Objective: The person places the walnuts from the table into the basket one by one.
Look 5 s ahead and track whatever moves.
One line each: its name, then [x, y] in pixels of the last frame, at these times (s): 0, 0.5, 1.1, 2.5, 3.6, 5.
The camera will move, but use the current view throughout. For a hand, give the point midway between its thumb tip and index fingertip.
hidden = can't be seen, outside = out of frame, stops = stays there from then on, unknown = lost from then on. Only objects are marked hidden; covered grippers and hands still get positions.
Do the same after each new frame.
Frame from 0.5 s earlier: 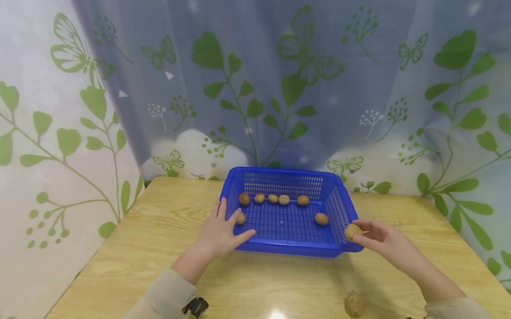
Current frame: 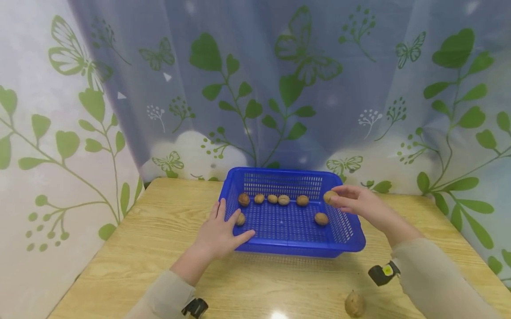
light brown walnut: [331, 198] [320, 182] [319, 184] [321, 207] stops
light brown walnut: [354, 305] [354, 305] [354, 305] [354, 305] [354, 305] [353, 281]
right hand: [328, 192] [318, 177] [318, 180] [342, 182] [353, 269] [346, 272]

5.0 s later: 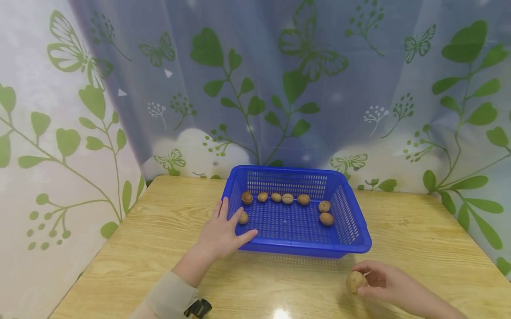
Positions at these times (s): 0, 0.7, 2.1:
light brown walnut: [356, 283] [351, 224] [319, 175]
right hand: [349, 273] [347, 217] [316, 174]

